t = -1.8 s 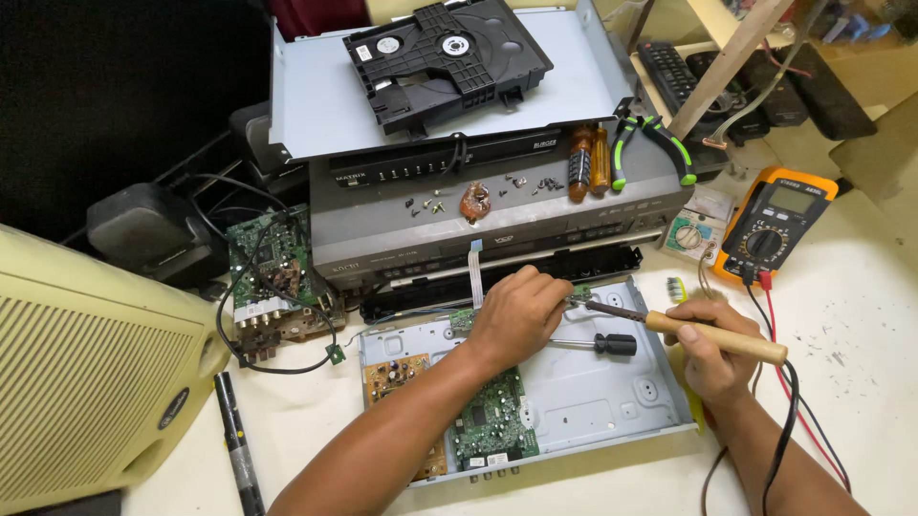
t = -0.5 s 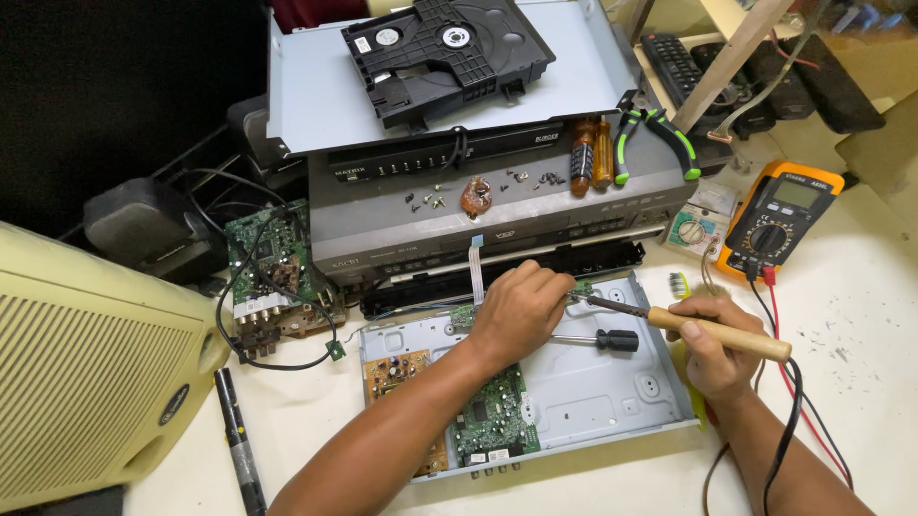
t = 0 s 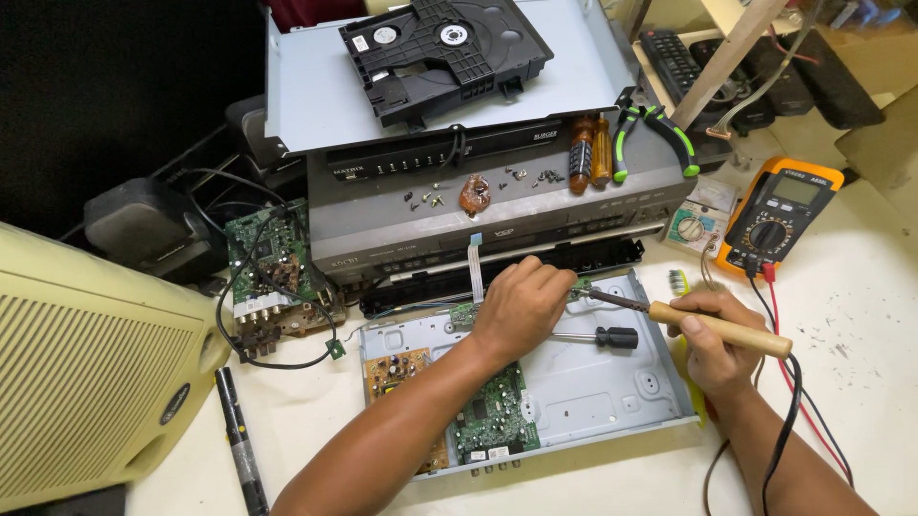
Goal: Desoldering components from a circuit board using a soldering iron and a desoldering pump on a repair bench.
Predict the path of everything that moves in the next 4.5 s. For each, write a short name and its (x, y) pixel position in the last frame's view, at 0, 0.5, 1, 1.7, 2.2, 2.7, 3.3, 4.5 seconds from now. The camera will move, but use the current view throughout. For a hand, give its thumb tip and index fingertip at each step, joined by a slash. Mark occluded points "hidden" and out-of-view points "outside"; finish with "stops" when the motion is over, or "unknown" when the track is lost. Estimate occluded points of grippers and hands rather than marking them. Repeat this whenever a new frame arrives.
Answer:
wooden-handled soldering iron: (677, 317) (677, 317) (677, 319) (693, 320) (739, 331) (905, 380) (871, 379) (862, 378)
black and yellow desoldering pump: (240, 443) (240, 443) (240, 443) (240, 443) (240, 443) (240, 443) (240, 443) (257, 390)
blue spool of solder wire: hidden hidden hidden (434, 331) (323, 424) (317, 426) (307, 431) hidden
left hand: (564, 286)/(567, 284) (563, 288)/(569, 282) (564, 291)/(570, 282) (472, 316)/(472, 293) (338, 422)/(333, 397) (333, 421)/(318, 400) (319, 426)/(296, 410) (267, 408)/(305, 389)
right hand: (689, 321)/(675, 304) (688, 322)/(674, 304) (687, 322)/(675, 305) (704, 324)/(699, 304) (745, 392)/(735, 359) (903, 423)/(879, 406) (846, 412)/(844, 392) (832, 406)/(837, 391)

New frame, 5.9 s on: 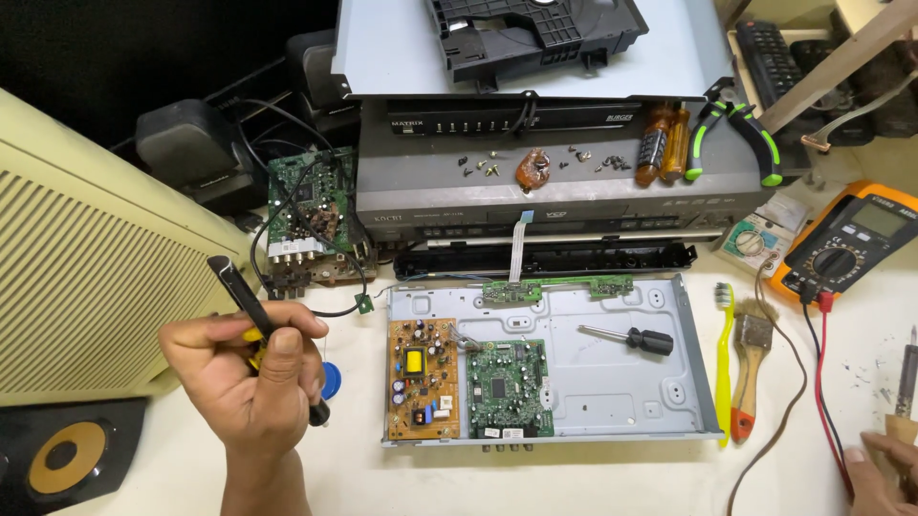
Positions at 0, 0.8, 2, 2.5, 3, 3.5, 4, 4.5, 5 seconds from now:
wooden-handled soldering iron: (901, 430) (899, 432) hidden hidden (700, 382) (620, 331) (607, 327) (600, 330) (599, 331)
black and yellow desoldering pump: (268, 341) (226, 342) (214, 327) (237, 312) (268, 286) (415, 238) (420, 256) stops
left hand: (281, 331)/(239, 341) (132, 387)/(269, 345) (174, 326)/(227, 315) (250, 315)/(223, 288) (283, 302)/(302, 265) (425, 252)/(434, 232) (435, 269)/(439, 247) (438, 265)/(434, 245) (436, 260)/(437, 240)

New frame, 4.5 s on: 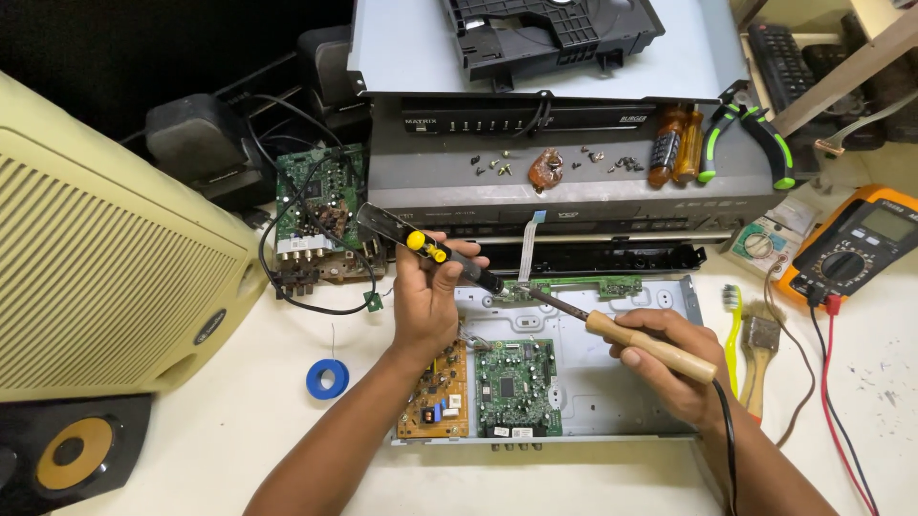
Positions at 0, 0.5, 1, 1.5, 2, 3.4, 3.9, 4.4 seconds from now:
black and yellow desoldering pump: (435, 254) (439, 250) (445, 255) (447, 254) (451, 254) (450, 255) (453, 257) (461, 273)
left hand: (451, 263)/(446, 243) (449, 259)/(449, 239) (450, 263)/(455, 242) (455, 263)/(460, 242) (460, 266)/(463, 245) (459, 266)/(463, 244) (463, 268)/(467, 246) (477, 285)/(490, 263)

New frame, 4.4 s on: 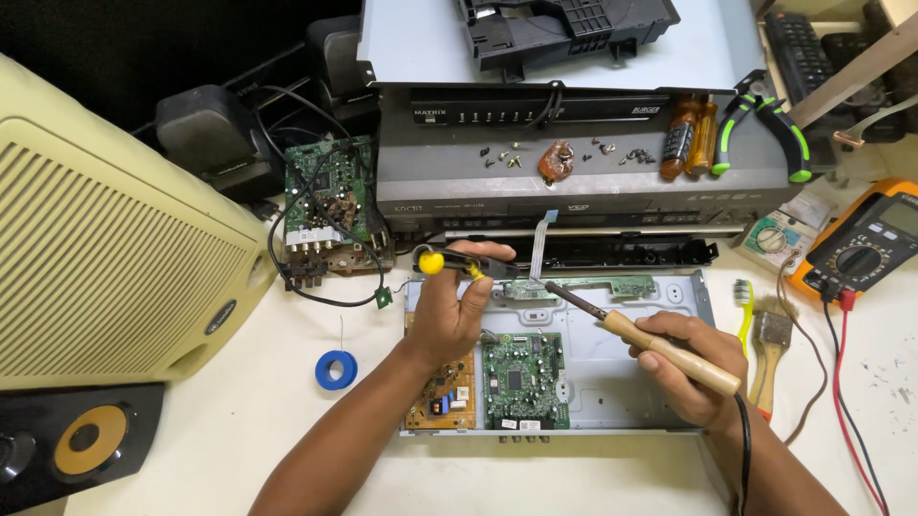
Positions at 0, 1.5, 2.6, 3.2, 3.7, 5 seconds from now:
wooden-handled soldering iron: (631, 334) (655, 346) (646, 341) (615, 339) (609, 344) (600, 345)
black and yellow desoldering pump: (470, 265) (434, 231) (460, 245) (454, 251) (460, 257) (459, 256)
left hand: (486, 277)/(499, 255) (439, 231)/(357, 185) (471, 246)/(440, 200) (474, 259)/(428, 215) (483, 264)/(439, 223) (483, 262)/(442, 222)
right hand: (647, 355)/(644, 325) (674, 362)/(666, 334) (658, 357)/(655, 333) (623, 361)/(622, 337) (619, 365)/(616, 344) (612, 367)/(607, 346)

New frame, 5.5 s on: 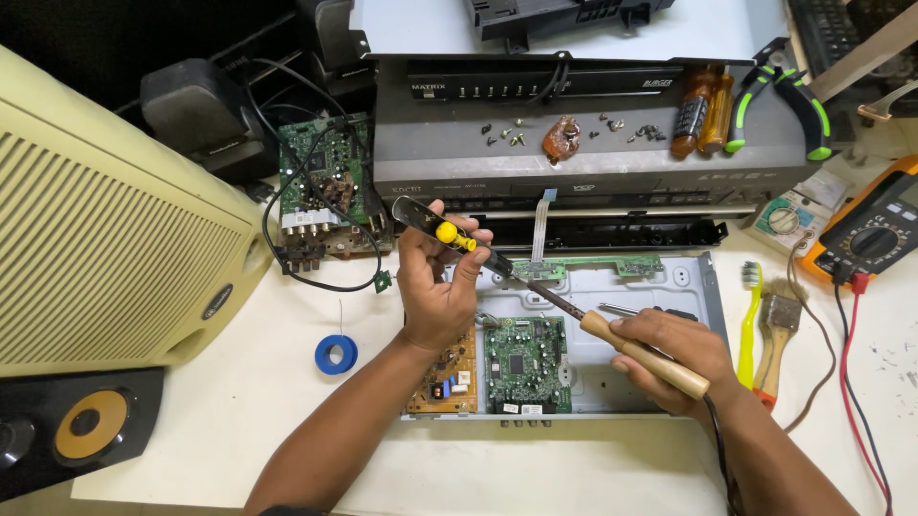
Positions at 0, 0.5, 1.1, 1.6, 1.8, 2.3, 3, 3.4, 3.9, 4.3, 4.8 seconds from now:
wooden-handled soldering iron: (605, 331) (605, 331) (623, 330) (618, 331) (618, 330) (617, 330) (618, 331) (621, 333) (622, 337) (624, 334) (673, 297)
black and yellow desoldering pump: (459, 241) (459, 241) (455, 239) (458, 238) (457, 237) (446, 232) (439, 231) (436, 231) (413, 227) (416, 230) (443, 237)
left hand: (483, 247)/(440, 206) (483, 247)/(439, 205) (475, 246)/(419, 194) (471, 249)/(430, 194) (470, 251)/(430, 194) (457, 241)/(418, 188) (443, 235)/(405, 187) (425, 223)/(384, 182) (404, 214)/(300, 166) (399, 217)/(308, 162) (421, 216)/(362, 173)
right hand: (617, 354)/(613, 332) (616, 354)/(611, 331) (628, 354)/(628, 329) (627, 353)/(624, 330) (627, 354)/(625, 332) (627, 355)/(625, 332) (628, 355)/(626, 334) (631, 359)/(627, 336) (633, 361)/(632, 332) (638, 371)/(635, 336) (617, 360)/(648, 353)

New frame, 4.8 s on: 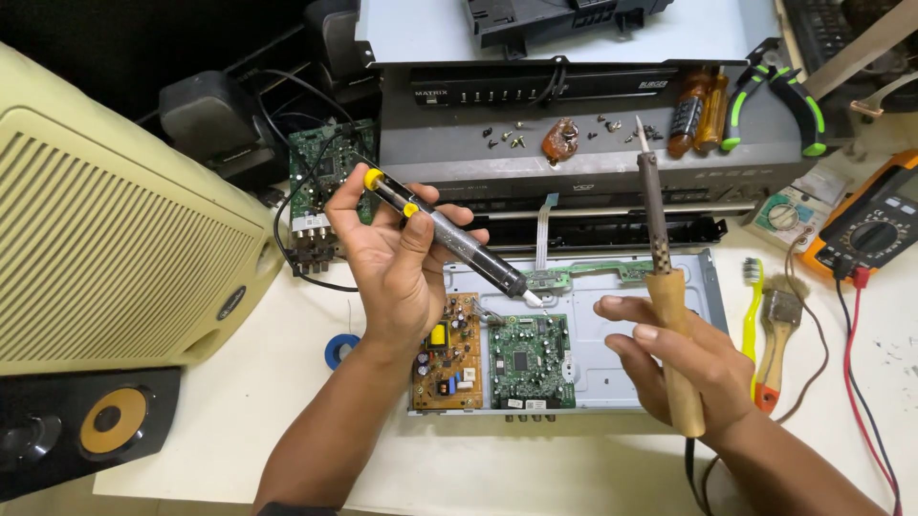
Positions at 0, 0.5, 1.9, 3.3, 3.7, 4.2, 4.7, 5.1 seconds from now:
wooden-handled soldering iron: (666, 287) (679, 275) (669, 261) (674, 289) (657, 303) (636, 308) (626, 306) (613, 309)
black and yellow desoldering pump: (445, 234) (466, 227) (441, 232) (435, 255) (454, 191) (406, 183) (389, 179) (378, 161)
left hand: (424, 213)/(367, 173) (457, 220)/(414, 194) (461, 237)/(362, 167) (431, 229)/(442, 151) (447, 168)/(398, 105) (374, 148)/(358, 115) (354, 144)/(338, 119) (371, 147)/(287, 91)
right hand: (614, 349)/(642, 340) (593, 337)/(645, 332) (600, 319)/(641, 315) (628, 339)/(651, 327) (615, 360)/(630, 343) (600, 360)/(613, 347) (596, 360)/(605, 346) (599, 374)/(602, 336)

